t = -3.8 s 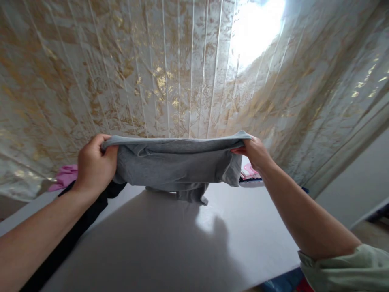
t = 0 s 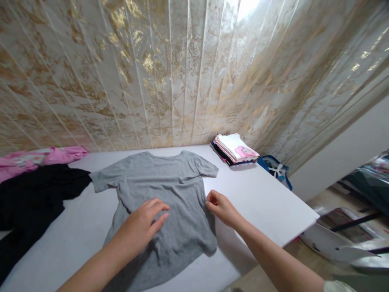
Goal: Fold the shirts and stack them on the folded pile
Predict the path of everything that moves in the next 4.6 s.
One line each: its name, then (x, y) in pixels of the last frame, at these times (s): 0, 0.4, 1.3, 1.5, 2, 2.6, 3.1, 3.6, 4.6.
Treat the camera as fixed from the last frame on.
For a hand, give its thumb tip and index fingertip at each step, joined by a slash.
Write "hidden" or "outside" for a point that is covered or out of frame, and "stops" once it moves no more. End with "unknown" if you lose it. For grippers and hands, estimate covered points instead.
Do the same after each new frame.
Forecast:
gray T-shirt: (164, 207) (165, 208) (164, 216) (165, 214) (164, 216) (164, 214) (165, 209) (163, 215) (160, 216)
left hand: (165, 215)/(168, 214) outside/(152, 270) (116, 218)/(115, 221) (125, 214)/(122, 215) (105, 222)/(100, 228) (115, 187)/(113, 190) (124, 188)/(123, 189) (116, 218)/(114, 222) (103, 219)/(94, 225)
right hand: (207, 203)/(210, 204) (213, 225)/(208, 205) (211, 198)/(207, 197) (208, 194)/(207, 192) (219, 193)/(218, 195) (206, 174)/(205, 174) (202, 172)/(199, 171) (200, 193)/(195, 191) (201, 191)/(199, 191)

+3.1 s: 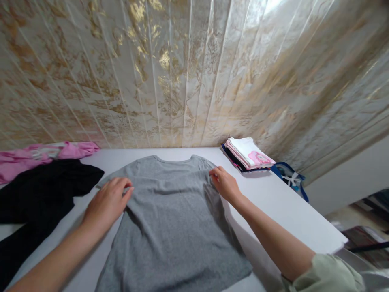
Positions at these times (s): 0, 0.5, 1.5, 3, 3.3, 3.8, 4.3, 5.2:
gray T-shirt: (173, 215) (171, 222) (168, 223) (171, 216) (171, 215) (171, 210) (172, 208) (174, 217)
left hand: (132, 190)/(131, 190) (123, 221)/(121, 225) (110, 223)/(101, 228) unknown
right hand: (213, 178)/(209, 176) (210, 201)/(204, 197) (212, 198)/(208, 197) (217, 195)/(215, 197) (216, 171)/(213, 171) (203, 163)/(201, 162) (204, 157)/(202, 156) (217, 155)/(219, 156)

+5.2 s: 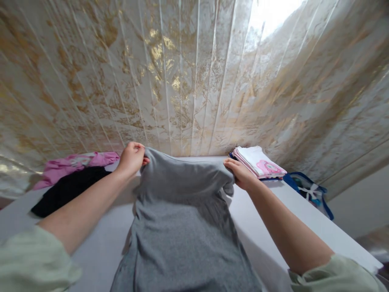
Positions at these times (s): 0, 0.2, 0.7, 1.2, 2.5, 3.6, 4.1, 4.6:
gray T-shirt: (182, 221) (186, 232) (188, 240) (181, 258) (186, 179) (180, 230) stops
left hand: (143, 150)/(144, 147) (179, 153)/(180, 151) (185, 182)/(189, 177) (182, 191)/(182, 195) unknown
right hand: (223, 164)/(225, 165) (223, 164)/(224, 166) (207, 174)/(201, 166) (189, 217)/(180, 207) (278, 100)/(293, 103) (223, 235)/(223, 239) (234, 250)/(229, 235) (238, 217)/(232, 217)

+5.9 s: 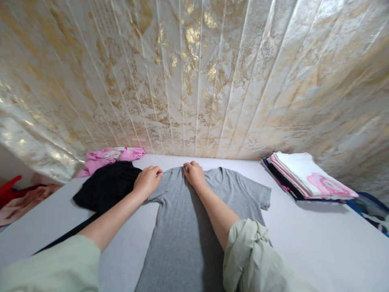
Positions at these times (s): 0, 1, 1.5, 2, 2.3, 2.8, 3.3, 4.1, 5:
left hand: (161, 175)/(162, 176) (168, 172)/(163, 171) (150, 170)/(150, 172) (144, 182)/(144, 184) (131, 181)/(131, 181) (142, 183)/(142, 183) (137, 186)/(143, 185) (132, 182)/(138, 182) (152, 181)/(157, 182)

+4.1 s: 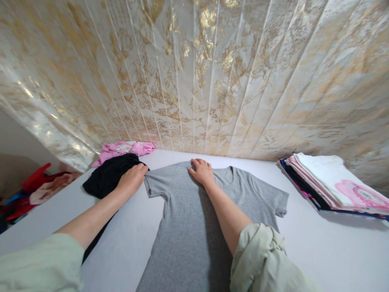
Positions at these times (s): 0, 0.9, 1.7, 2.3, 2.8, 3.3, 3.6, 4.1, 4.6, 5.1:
gray T-shirt: (199, 223) (199, 223) (200, 220) (203, 220) (209, 216) (217, 212) stops
left hand: (142, 175)/(147, 176) (160, 175)/(165, 177) (182, 176)/(181, 166) (181, 175)/(181, 165) (201, 167)/(202, 164) (236, 170)/(239, 169) (235, 170)/(238, 164) (235, 171)/(239, 164) (235, 172)/(238, 166) (236, 172)/(237, 168)
right hand: (189, 168)/(191, 160) (189, 168)/(191, 160) (194, 164)/(192, 159) (188, 175)/(189, 164) (286, 196)/(285, 186) (280, 196)/(280, 188) (292, 196)/(285, 190) (292, 191)/(289, 191) (285, 206)/(291, 211) (298, 213)/(295, 208)

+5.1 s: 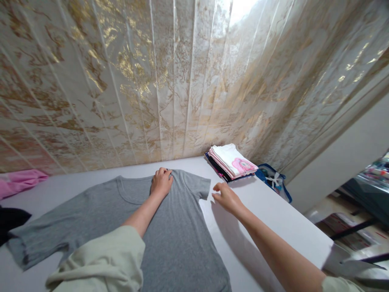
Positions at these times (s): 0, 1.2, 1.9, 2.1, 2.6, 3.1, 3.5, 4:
gray T-shirt: (154, 229) (151, 235) (145, 239) (144, 243) (141, 265) (137, 271) (142, 267) (142, 281)
left hand: (171, 177)/(172, 172) (126, 189)/(122, 181) (150, 203)/(153, 189) (154, 211)/(154, 196) (158, 210)/(155, 195) outside outside outside
right hand: (216, 194)/(215, 191) (173, 177)/(174, 169) (150, 207)/(152, 191) (155, 213)/(154, 197) outside outside outside outside

